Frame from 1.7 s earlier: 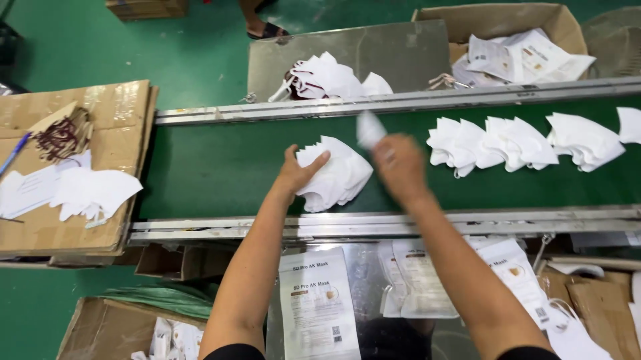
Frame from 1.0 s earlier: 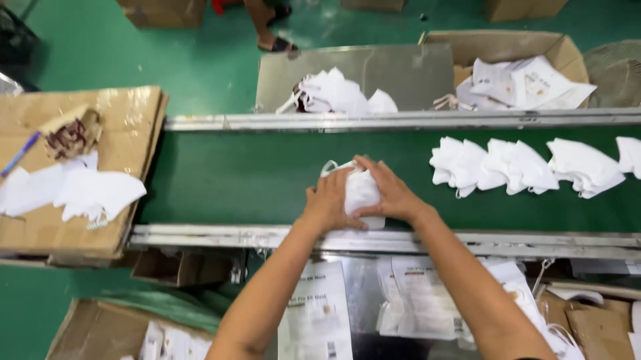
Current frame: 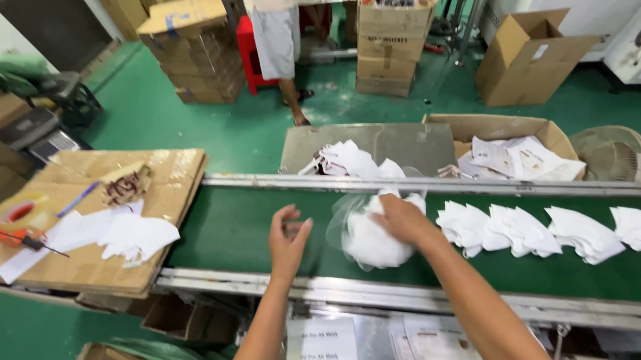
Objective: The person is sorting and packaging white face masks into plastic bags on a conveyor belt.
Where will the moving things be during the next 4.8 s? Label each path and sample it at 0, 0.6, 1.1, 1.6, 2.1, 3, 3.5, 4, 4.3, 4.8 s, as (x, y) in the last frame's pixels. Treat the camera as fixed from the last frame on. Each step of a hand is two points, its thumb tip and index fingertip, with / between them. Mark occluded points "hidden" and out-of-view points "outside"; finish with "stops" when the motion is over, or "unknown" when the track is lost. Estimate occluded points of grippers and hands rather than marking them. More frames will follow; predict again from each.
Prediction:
stack of white face masks: (379, 235) (358, 238) (351, 257) (391, 294) (386, 320) outside (391, 335) (393, 357) stops
left hand: (311, 223)/(296, 207) (333, 248)/(315, 202) (344, 267)/(341, 238) (318, 354)/(316, 352) outside outside outside outside/(382, 349) outside/(385, 355) outside/(390, 347)
right hand: (375, 215)/(380, 208) (341, 236)/(347, 225) (340, 275)/(347, 242) (405, 294)/(409, 271) (395, 331)/(399, 292) outside/(424, 335) outside/(391, 316) outside/(405, 358) outside outside

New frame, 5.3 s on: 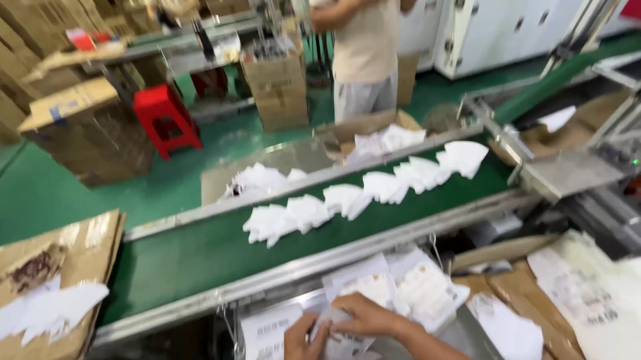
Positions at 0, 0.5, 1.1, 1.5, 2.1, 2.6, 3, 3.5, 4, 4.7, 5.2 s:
stack of white face masks: (309, 212) (309, 212) (309, 212) (309, 212) (309, 212) (309, 212) (309, 212) (242, 220) (219, 227) (237, 225) (276, 211)
printed plastic mask bag: (343, 338) outside (369, 296) (293, 310) hidden hidden hidden hidden hidden hidden hidden
pile of packaged mask bags: (399, 290) (399, 290) (397, 294) (296, 310) hidden hidden hidden hidden hidden hidden hidden
left hand: (325, 324)/(324, 318) (304, 332)/(303, 329) (357, 298)/(350, 306) (279, 336)/(263, 325) outside (214, 232)/(190, 241) (237, 245)/(210, 246) (216, 251)/(187, 249) (208, 254)/(179, 252) (253, 235)/(248, 231) (298, 245)/(286, 217)
right hand: (336, 331)/(333, 314) outside/(369, 356) (420, 294)/(425, 274) (350, 299)/(346, 261) outside (383, 247)/(384, 236) (364, 240)/(365, 229) (339, 213)/(335, 202) (279, 230)/(279, 217) (275, 266)/(265, 225) (291, 246)/(285, 208)

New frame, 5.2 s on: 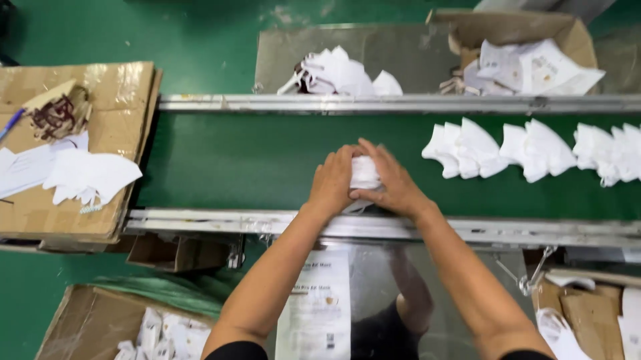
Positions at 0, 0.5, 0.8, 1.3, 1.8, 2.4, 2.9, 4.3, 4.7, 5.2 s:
stack of white face masks: (365, 173) (411, 215) (426, 290) (422, 330) (407, 329) (421, 297) (416, 300) (408, 303) (422, 319) (418, 331)
printed plastic mask bag: (317, 315) (317, 315) (317, 315) (317, 315) (317, 315) (330, 328) (384, 347) (390, 358) (412, 357) (412, 355)
left hand: (359, 191)/(356, 152) (347, 207)/(326, 173) (336, 246)/(327, 227) (417, 353)/(413, 291) (396, 337)/(404, 294) (323, 301)/(322, 294) (384, 333)/(384, 325) (415, 330)/(384, 279) (410, 345)/(394, 316) (425, 351)/(411, 322)
right hand: (353, 196)/(361, 143) (415, 202)/(415, 187) (448, 267)/(435, 259) (414, 341)/(422, 303) (390, 345)/(410, 299) (427, 299)/(427, 271) (407, 322)/(404, 286) (429, 328)/(410, 291) (441, 347)/(428, 328) (431, 345)/(425, 328)

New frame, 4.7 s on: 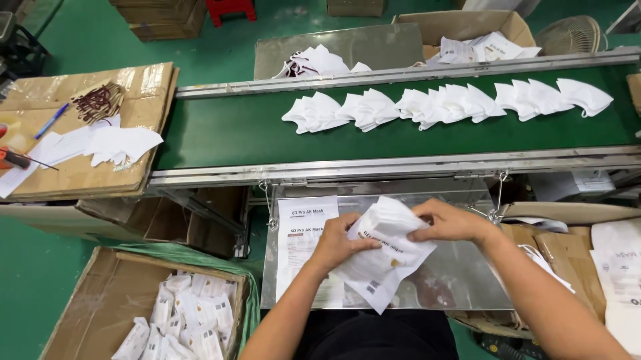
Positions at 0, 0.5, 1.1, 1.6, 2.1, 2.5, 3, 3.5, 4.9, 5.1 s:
stack of white face masks: (389, 222) (388, 238) hidden hidden hidden hidden hidden hidden hidden hidden
stack of white face masks: (371, 109) (371, 109) (371, 109) (371, 109) (371, 109) (371, 109) (306, 84) (281, 89) (315, 75) (305, 75)
printed plastic mask bag: (384, 258) (386, 261) (373, 247) (354, 251) (410, 230) (412, 212) stops
left hand: (381, 245)/(368, 228) (392, 245)/(380, 227) (368, 223)/(365, 218) (346, 220)/(343, 219) (387, 220)/(370, 199) (360, 226)/(354, 212) (304, 173)/(304, 169) (272, 127)/(247, 125) (330, 144)/(324, 105) (336, 143)/(327, 104)
right hand: (407, 245)/(397, 235) (404, 258)/(399, 247) (387, 232)/(384, 213) (368, 251)/(370, 248) (449, 161)/(457, 156) (420, 125)/(414, 107) (362, 128)/(370, 105) (315, 127)/(317, 108) (321, 130)/(333, 106) (329, 127)/(331, 112)

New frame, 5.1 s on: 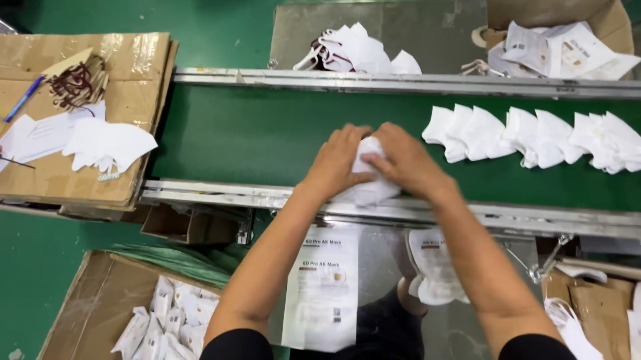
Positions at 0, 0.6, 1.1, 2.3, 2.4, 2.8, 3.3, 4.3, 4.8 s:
stack of white face masks: (370, 168) (421, 230) (400, 307) (400, 281) (402, 284) (437, 274) (440, 282) (407, 307) (410, 308)
printed plastic mask bag: (324, 296) (324, 296) (324, 296) (371, 334) (378, 349) (390, 342) (405, 355) (404, 350) (407, 344)
left hand: (372, 178)/(368, 130) (352, 237)/(344, 221) (393, 326)/(395, 270) (378, 310)/(384, 299) (378, 312)/(373, 300) (389, 311)/(384, 299) (413, 331)/(416, 325) (398, 311)/(390, 278) (409, 315)/(399, 294)
right hand: (366, 160)/(371, 139) (440, 214)/(436, 203) (392, 311)/(396, 281) (399, 288)/(401, 256) (395, 297)/(395, 257) (430, 285)/(436, 254) (435, 283)/(429, 257) (425, 322)/(414, 296) (417, 313)/(402, 293)

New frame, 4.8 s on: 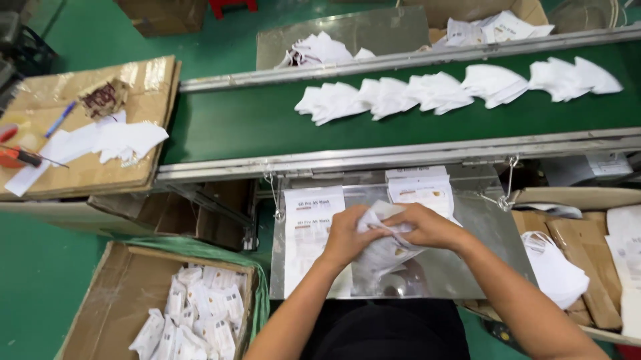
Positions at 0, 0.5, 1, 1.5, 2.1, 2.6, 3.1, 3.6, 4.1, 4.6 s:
stack of white face masks: (389, 97) (389, 97) (389, 97) (389, 97) (339, 101) (315, 118) (360, 109) (349, 114) (394, 95) (377, 172)
printed plastic mask bag: (381, 245) (367, 241) (375, 242) (365, 211) (418, 212) stops
left hand: (384, 233)/(374, 217) (361, 219)/(355, 218) (364, 217)/(359, 217) (342, 189)/(333, 185) (309, 124)/(303, 119) (294, 123)/(274, 123) (352, 126)/(341, 88) (348, 142)/(340, 100) (344, 109)/(325, 81) (308, 176)/(300, 167)
right hand: (394, 238)/(381, 225) (365, 227)/(370, 214) (365, 231)/(366, 222) (440, 196)/(444, 194) (394, 109)/(402, 86) (330, 127)/(332, 102) (365, 129)/(382, 75) (339, 135)/(342, 89) (378, 99)/(382, 96) (373, 153)/(371, 140)

